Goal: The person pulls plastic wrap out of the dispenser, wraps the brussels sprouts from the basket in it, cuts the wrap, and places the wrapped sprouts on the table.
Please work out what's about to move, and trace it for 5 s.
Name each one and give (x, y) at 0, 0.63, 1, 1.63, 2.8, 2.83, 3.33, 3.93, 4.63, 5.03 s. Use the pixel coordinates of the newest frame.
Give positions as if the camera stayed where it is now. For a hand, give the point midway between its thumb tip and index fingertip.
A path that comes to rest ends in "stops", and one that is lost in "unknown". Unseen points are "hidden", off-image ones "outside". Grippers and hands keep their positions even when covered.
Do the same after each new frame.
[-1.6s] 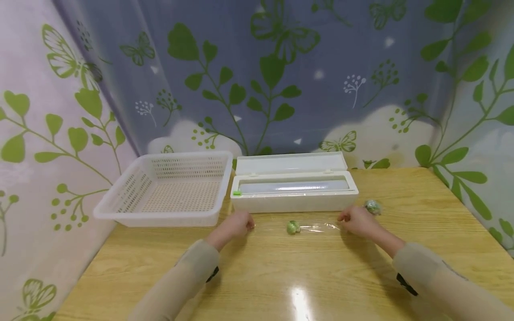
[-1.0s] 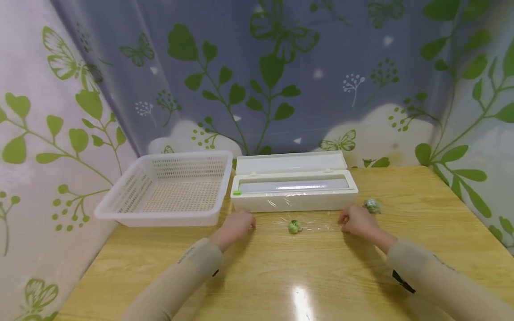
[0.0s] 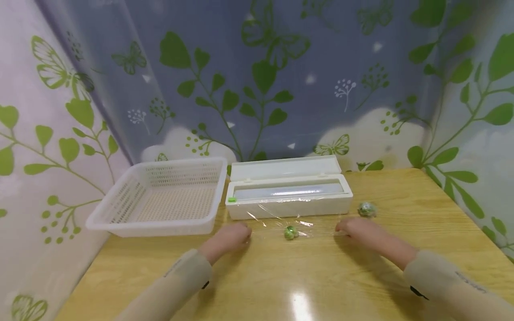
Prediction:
sheet of clear plastic wrap: (292, 225) (293, 224) (293, 221) (290, 220) (291, 218) (291, 218) (290, 218) (301, 219) stops
left hand: (247, 236) (248, 230) (250, 222) (242, 220) (244, 219) (244, 219) (243, 219) (247, 203) (245, 198) (241, 195)
right hand: (335, 229) (334, 227) (334, 216) unknown

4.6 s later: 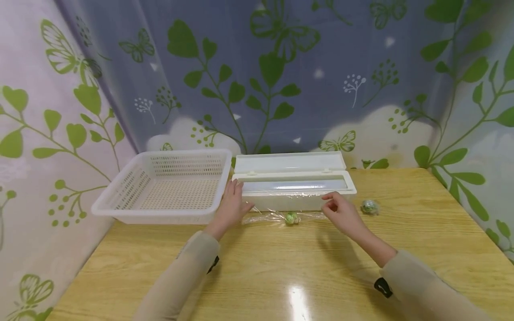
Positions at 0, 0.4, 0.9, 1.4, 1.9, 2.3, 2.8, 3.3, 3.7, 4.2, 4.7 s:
green slide cutter: (236, 191) (236, 191) (236, 191) (236, 191) (236, 192) (236, 191) (238, 192) (239, 192) (241, 193) (254, 192) (251, 193)
right hand: (318, 200) (301, 200) (270, 191) (243, 190) (236, 191) (237, 190) (241, 192) (243, 194) (245, 194) (255, 192) (248, 191)

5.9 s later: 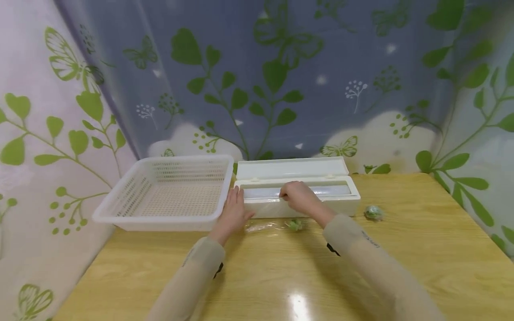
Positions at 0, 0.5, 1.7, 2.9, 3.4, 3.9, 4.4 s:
sheet of clear plastic wrap: (291, 223) (291, 223) (291, 223) (291, 223) (291, 223) (303, 226) (302, 229)
green slide cutter: (284, 197) (298, 196) (345, 194) (354, 194) hidden hidden hidden
right hand: (281, 195) (296, 194) (339, 193) (345, 192) (337, 197) (332, 200) (328, 203)

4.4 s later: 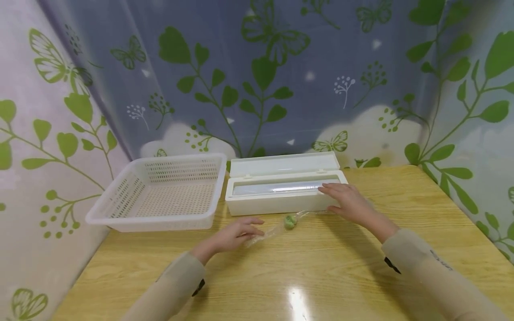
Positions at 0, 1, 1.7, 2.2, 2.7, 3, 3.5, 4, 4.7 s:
brussels sprout: (290, 221) (290, 221) (292, 225) (293, 216) (298, 205) (299, 211) (300, 230) (289, 242) (292, 243)
sheet of clear plastic wrap: (290, 222) (293, 223) (294, 227) (295, 217) (298, 205) (299, 211) (300, 230) (289, 242) (293, 248)
left hand: (259, 230) (258, 227) (257, 239) (255, 223) (254, 216) (258, 226) (275, 269) (290, 288) (286, 251)
right hand: (320, 198) (326, 213) (328, 220) (337, 212) (344, 196) (341, 187) (314, 179) (284, 186) (296, 188)

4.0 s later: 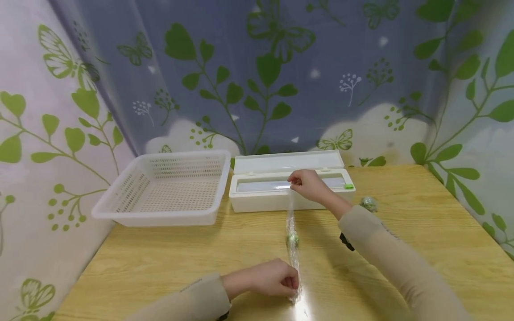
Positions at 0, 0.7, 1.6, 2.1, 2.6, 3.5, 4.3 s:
left hand: (292, 285) (289, 249) (293, 239) (290, 234) stops
right hand: (288, 183) (299, 186) (303, 235) (296, 240) (294, 239) (293, 235) (293, 230)

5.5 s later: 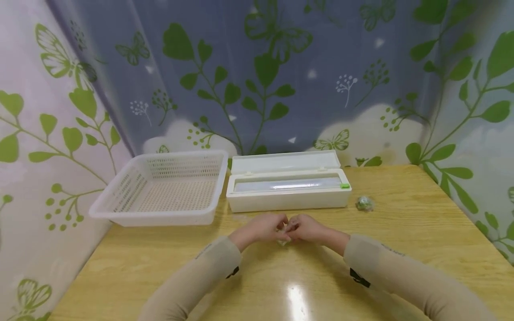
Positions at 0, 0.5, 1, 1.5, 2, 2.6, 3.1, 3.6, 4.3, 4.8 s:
brussels sprout: (283, 241) (282, 241) (284, 231) (283, 232) (283, 235) (282, 234) (282, 235) (283, 234) (284, 227) (285, 217)
sheet of clear plastic wrap: (284, 236) (282, 239) (284, 231) (283, 232) (281, 236) (281, 234) (282, 235) (283, 234) (283, 228) (285, 218)
left hand: (287, 228) (283, 230) (282, 225) (283, 229) (280, 227) (278, 222) (283, 227) (283, 230) (284, 224) (283, 215)
right hand: (284, 232) (284, 234) (285, 226) (285, 229) (285, 231) (285, 231) (284, 231) (286, 229) (284, 224) (285, 215)

